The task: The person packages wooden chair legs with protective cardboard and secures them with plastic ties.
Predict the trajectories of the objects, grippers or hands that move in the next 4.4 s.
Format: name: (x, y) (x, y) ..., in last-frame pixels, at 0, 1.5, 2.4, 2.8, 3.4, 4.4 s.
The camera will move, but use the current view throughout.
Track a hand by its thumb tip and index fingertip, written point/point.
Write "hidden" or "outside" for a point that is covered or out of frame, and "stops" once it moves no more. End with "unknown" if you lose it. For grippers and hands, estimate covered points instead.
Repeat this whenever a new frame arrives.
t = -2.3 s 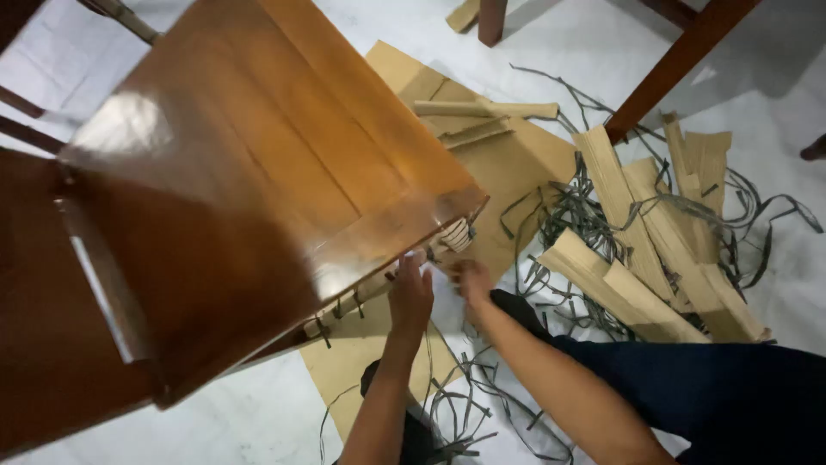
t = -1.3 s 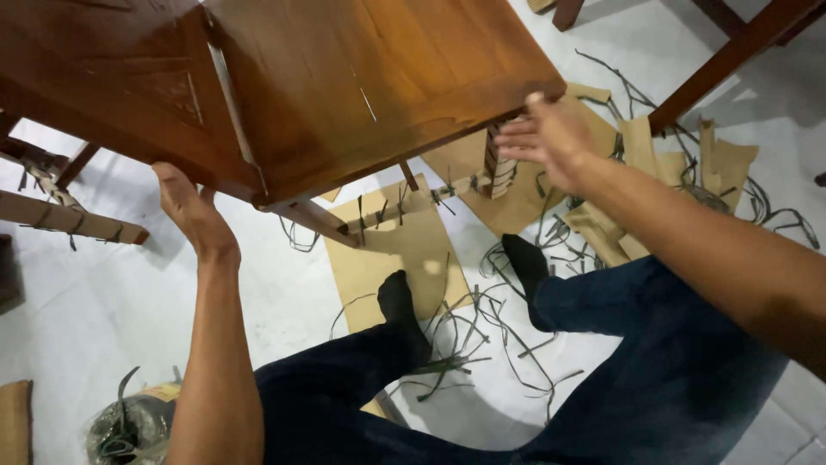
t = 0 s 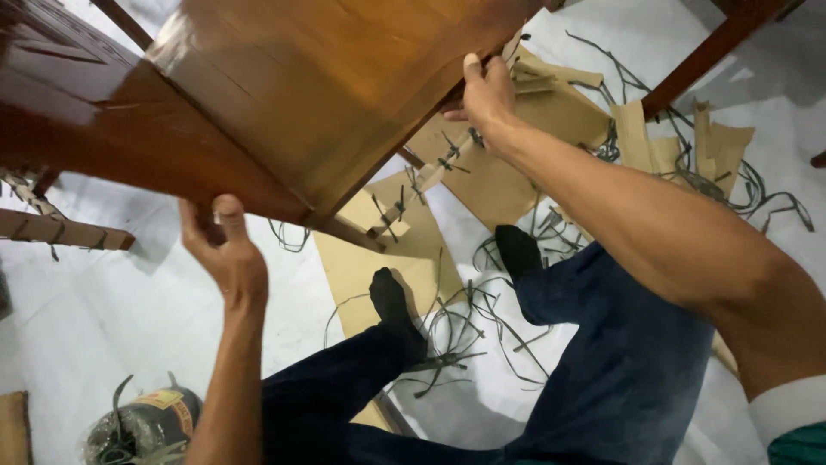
glossy wooden chair: (329, 90) (342, 62) (352, 54) (357, 56) (362, 37) (384, 14)
flat cardboard sheet: (385, 265) (385, 265) (385, 265) (385, 265) (405, 272) (414, 236)
left hand: (224, 195)/(202, 161) (299, 185)/(282, 184) (299, 182)/(276, 180) (252, 186)/(274, 173) (385, 298)/(359, 299) (439, 289)/(420, 293)
right hand: (472, 52)/(468, 63) (462, 79)/(461, 89) (459, 86)/(453, 96) (438, 101)/(431, 120) (394, 153)/(381, 170) (412, 127)/(399, 140)

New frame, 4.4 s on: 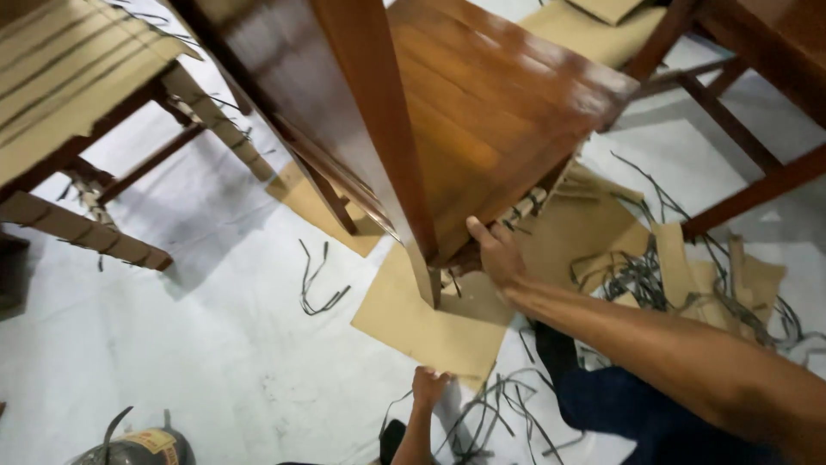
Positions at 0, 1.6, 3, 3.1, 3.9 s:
glossy wooden chair: (471, 123) (397, 147) stops
flat cardboard sheet: (432, 310) (409, 292) stops
left hand: (448, 370)/(427, 370) (497, 451)/(495, 443) (427, 341)/(420, 336) (425, 336)/(419, 325) (405, 279)/(399, 274)
right hand: (472, 219)/(455, 227) (599, 221)/(599, 222) unknown

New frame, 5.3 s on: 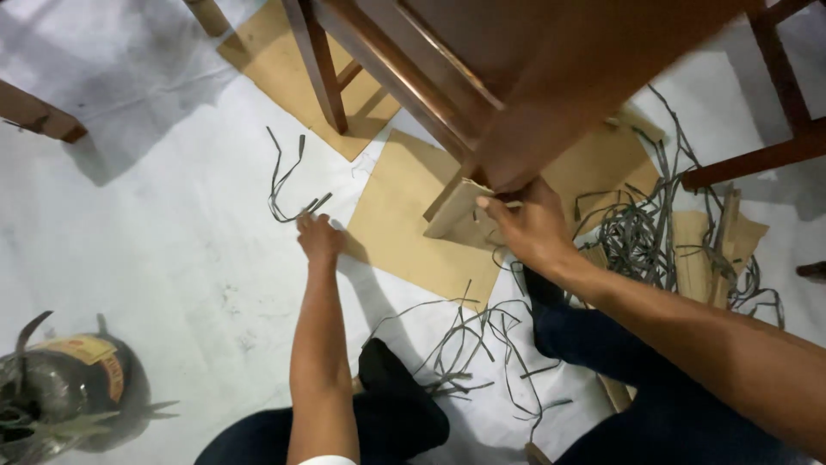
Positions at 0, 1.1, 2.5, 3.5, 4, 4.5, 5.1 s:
folded cardboard strip: (465, 217) (458, 224) (439, 234) hidden hidden (428, 201) (460, 215)
dark plastic tie: (289, 213) (460, 208) (465, 205) hidden hidden (455, 200) (473, 204)
left hand: (334, 230)/(327, 216) (453, 222)/(452, 201) outside outside/(263, 463) outside unknown
right hand: (482, 200)/(501, 182) (478, 184)/(470, 178) (469, 206)/(475, 214) unknown

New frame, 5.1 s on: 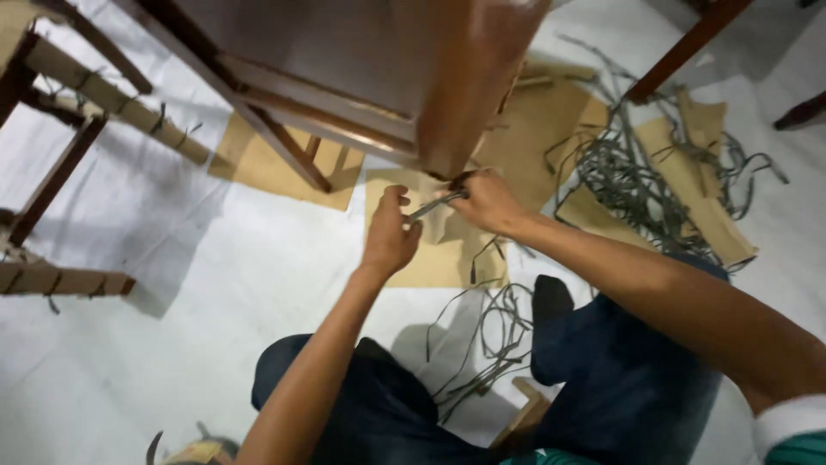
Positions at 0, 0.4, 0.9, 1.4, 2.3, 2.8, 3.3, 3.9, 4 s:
folded cardboard strip: (439, 213) (444, 210) (439, 195) (433, 196) (436, 206) stops
dark plastic tie: (439, 203) (451, 197) (463, 191) (457, 183) (462, 225) (462, 229) (463, 219) (432, 193) (435, 193)
left hand: (416, 222)/(403, 189) (437, 203)/(418, 177) (447, 191)/(415, 169) (444, 191)/(411, 175) (408, 174)/(414, 172) (409, 174)/(419, 174) (410, 175)/(418, 175) (391, 189)/(396, 194) (400, 193)/(400, 198)
right hand: (441, 197)/(451, 191) (468, 201)/(469, 195) (478, 172)/(477, 174) (456, 176)/(460, 172) (448, 171)/(449, 171) (437, 171)/(437, 161) (436, 174)/(439, 160) (462, 184)/(461, 172) (458, 187)/(457, 180)

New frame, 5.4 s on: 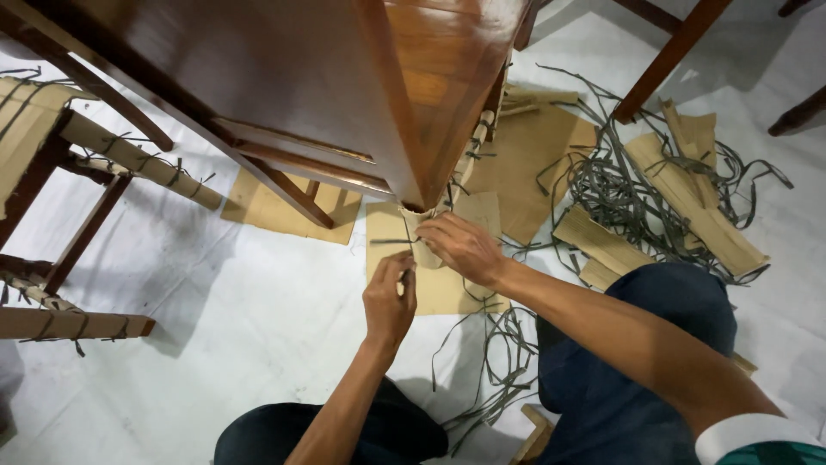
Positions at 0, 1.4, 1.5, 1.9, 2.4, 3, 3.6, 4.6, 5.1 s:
dark plastic tie: (408, 239) (418, 235) (418, 234) (422, 225) (433, 226) (423, 229) (427, 230) stops
left hand: (412, 267)/(411, 263) (409, 232)/(417, 243) (411, 230)/(419, 239) (391, 228)/(396, 229) (385, 226)/(388, 229) (390, 225)/(393, 226) (418, 232)/(412, 231) stops
right hand: (431, 246)/(421, 232) (436, 244)/(421, 232) (435, 245)/(421, 232) (448, 226)/(448, 224) (464, 221)/(467, 205) (435, 229)/(443, 233) (438, 234)/(435, 235) stops

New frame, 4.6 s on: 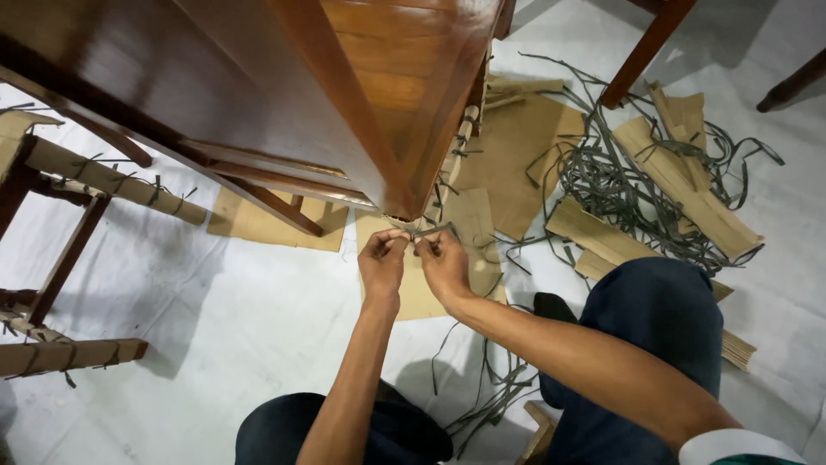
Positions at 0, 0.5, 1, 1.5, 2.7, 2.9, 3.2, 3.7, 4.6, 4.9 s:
dark plastic tie: hidden hidden hidden hidden (457, 271) (457, 271) (463, 269) (444, 229) (396, 266) (390, 229)
left hand: (406, 238)/(402, 234) (406, 238)/(399, 238) (408, 240)/(402, 234) (405, 237)/(401, 239) (385, 238)/(380, 229) (382, 238)/(375, 228) (380, 235)/(373, 225) (379, 232)/(371, 200) (385, 217)/(380, 209) (382, 226)/(379, 230)
right hand: (420, 239)/(422, 246) (421, 241)/(416, 246) (417, 234)/(415, 246) (423, 233)/(420, 240) (486, 272)/(486, 269) (468, 303)/(470, 296) (470, 293)/(470, 284) (431, 190)/(426, 185) (403, 194)/(401, 178) (433, 209)/(436, 205)

